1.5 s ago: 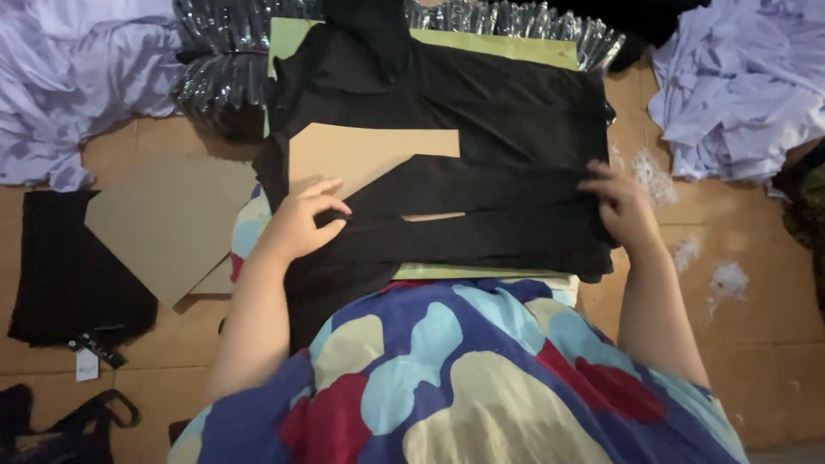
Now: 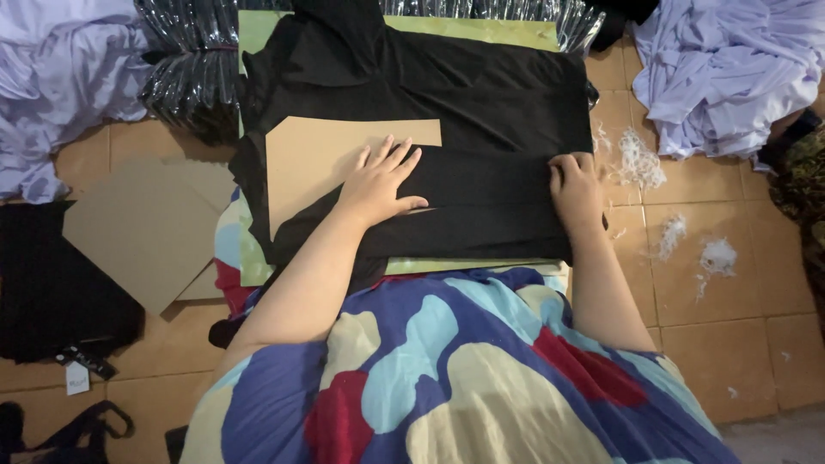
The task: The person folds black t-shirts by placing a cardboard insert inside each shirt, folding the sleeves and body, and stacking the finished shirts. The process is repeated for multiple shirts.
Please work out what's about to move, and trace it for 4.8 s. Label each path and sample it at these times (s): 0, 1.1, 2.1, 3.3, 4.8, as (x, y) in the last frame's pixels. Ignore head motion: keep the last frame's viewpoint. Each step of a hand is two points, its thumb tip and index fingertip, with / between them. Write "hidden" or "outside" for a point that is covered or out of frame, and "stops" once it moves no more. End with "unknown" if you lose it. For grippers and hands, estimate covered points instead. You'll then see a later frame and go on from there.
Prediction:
black long-sleeved shirt: (438, 161) (438, 160) (426, 116) (417, 152) (392, 162)
left hand: (427, 201)/(420, 152) (422, 199)/(415, 152) (312, 51)/(279, 55) (308, 182)/(293, 200) (312, 187)/(301, 194)
right hand: (552, 167)/(554, 163) (494, 128)/(492, 110) (419, 128)/(412, 120) (584, 111)/(582, 116) (379, 97)/(384, 92)

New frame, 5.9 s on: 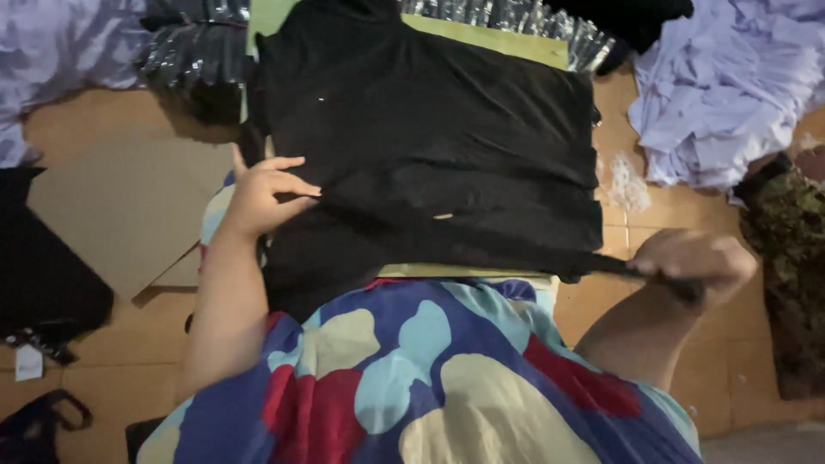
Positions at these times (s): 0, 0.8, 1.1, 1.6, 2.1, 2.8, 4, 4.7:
black long-sleeved shirt: (432, 200) (434, 190) (434, 187) (438, 187) (446, 204) (468, 193) (417, 189) (431, 182)
left hand: (315, 198)/(316, 198) (329, 201)/(328, 171) (337, 202)/(335, 170) (316, 240)/(313, 147) (311, 232)/(292, 149) (387, 207)/(381, 136) (358, 186)/(361, 138) (393, 153)/(363, 119)
right hand: (694, 298)/(666, 269) (511, 185)/(540, 156) (582, 169)/(582, 156) (591, 169)/(592, 157) (582, 182)/(590, 163) (663, 159)/(661, 149) (383, 252)/(371, 205) (480, 145)/(498, 116)

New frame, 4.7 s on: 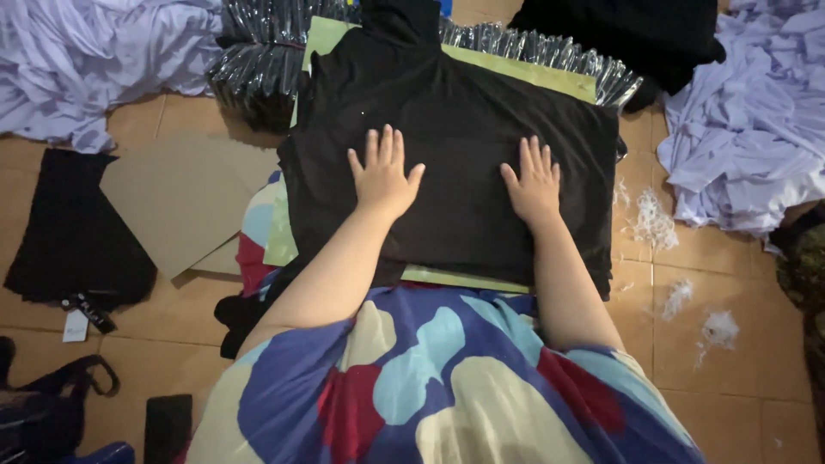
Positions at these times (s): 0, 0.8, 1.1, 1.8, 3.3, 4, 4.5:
black long-sleeved shirt: (454, 197) (458, 200) (455, 200) (393, 198) (89, 228) stops
black long-sleeved shirt: (470, 110) (470, 110) (470, 110) (470, 110) (470, 110) (470, 110) (428, 175)
tan cardboard insert: (183, 201) (183, 201) (183, 201) (183, 201) (194, 193) (364, 167) (586, 148)
left hand: (421, 166)/(397, 134) (393, 216)/(376, 177) (366, 218)/(340, 172) (298, 227)/(317, 227) (165, 265)/(173, 267) (333, 265)/(335, 276) (328, 208)/(308, 207)
right hand: (503, 166)/(523, 141) (539, 213)/(550, 194) (519, 216)/(525, 187) (477, 200)/(472, 164) (398, 193)/(379, 184) (513, 172)/(441, 171) (584, 238)/(550, 196)

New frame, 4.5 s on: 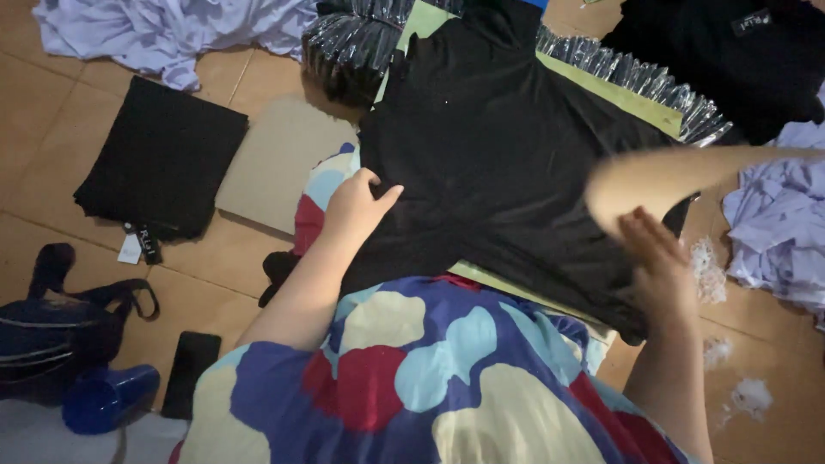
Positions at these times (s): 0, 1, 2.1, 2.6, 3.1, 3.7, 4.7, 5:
black long-sleeved shirt: (509, 174) (500, 164) (497, 174) (524, 178) (542, 198) (517, 188) (518, 193) (520, 183)
tan cardboard insert: (670, 180) (584, 193) (584, 193) (584, 193) (586, 189) (576, 204) (536, 141) (469, 130)
left hand: (401, 187)/(380, 182) (393, 188)/(364, 150) (390, 187)/(377, 174) (385, 181)/(372, 183) (408, 184)/(376, 144) (400, 211)/(386, 172) (366, 120)/(349, 105) (381, 192)/(357, 209)
right hand: (651, 269)/(625, 220) (445, 107)/(447, 103) (524, 101)/(522, 103) (752, 321)/(813, 312) (588, 278)/(593, 252) (622, 283)/(610, 272) (561, 224)/(561, 209) (508, 209)/(504, 197)

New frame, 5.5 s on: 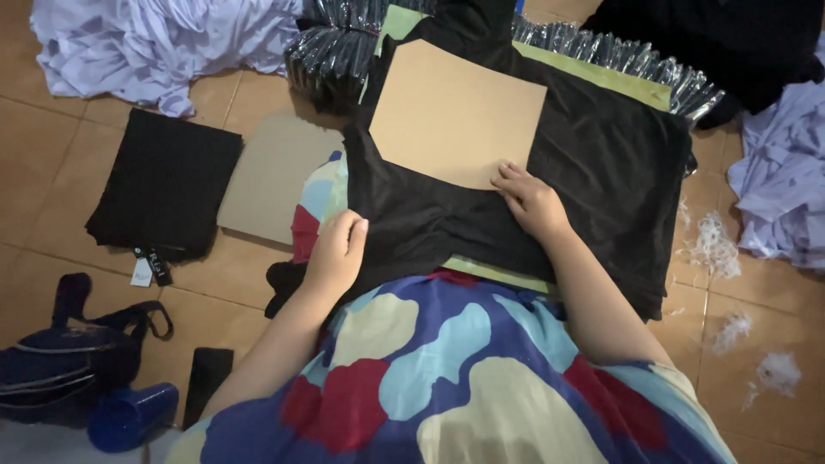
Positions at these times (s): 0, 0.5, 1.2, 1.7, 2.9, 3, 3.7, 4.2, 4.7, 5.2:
black long-sleeved shirt: (509, 174) (510, 186) (529, 190) (527, 189) (514, 173) (515, 175) (511, 173) (512, 185) stops
tan cardboard insert: (458, 116) (494, 113) stops
left hand: (366, 219)/(366, 229) (369, 259)/(345, 252) (350, 287)/(320, 297) (316, 318)/(309, 319) (399, 118)/(384, 112) (394, 109)/(382, 102) (382, 129)/(372, 129) (381, 172)/(366, 166) (377, 168)/(375, 166) (380, 171)/(363, 134)
right hand: (501, 192)/(494, 180) (455, 246)/(460, 215) (463, 220)/(469, 219) (590, 247)/(579, 231) (660, 212)/(657, 214) (661, 213)/(658, 217) (670, 216)/(668, 221) (654, 238)/(662, 245) (645, 239)/(661, 245) (662, 240)/(666, 252)

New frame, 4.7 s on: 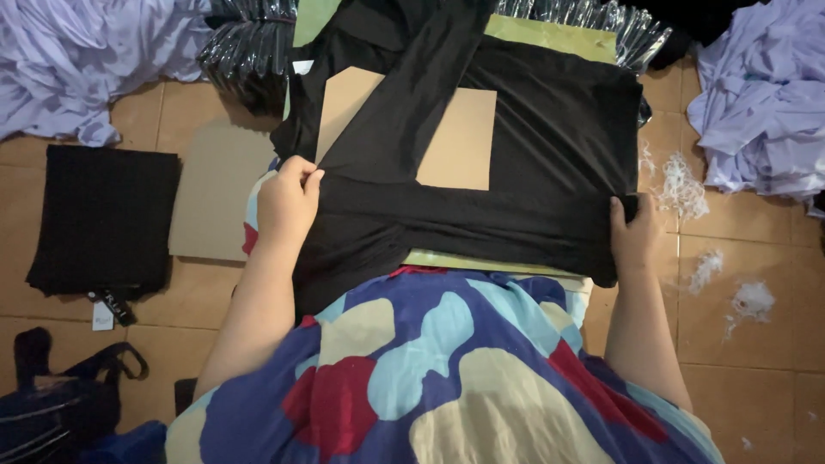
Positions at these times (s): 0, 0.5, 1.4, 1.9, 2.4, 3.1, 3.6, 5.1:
black long-sleeved shirt: (470, 168) (470, 167) (472, 166) (467, 163) (475, 165) (464, 162) (464, 146) (468, 141)
left hand: (318, 174)/(316, 172) (320, 178)/(295, 141) (323, 166)/(322, 184) (307, 160)/(310, 167) (316, 162)/(303, 186) (311, 173)/(289, 152) (365, 202)/(366, 175) (350, 152)/(349, 136)
right hand: (611, 198)/(627, 201) (627, 196)/(633, 207) (625, 199)/(628, 207) (623, 199)/(629, 209) (629, 199)/(630, 207) (594, 166)/(615, 141) (457, 97)/(457, 92) outside

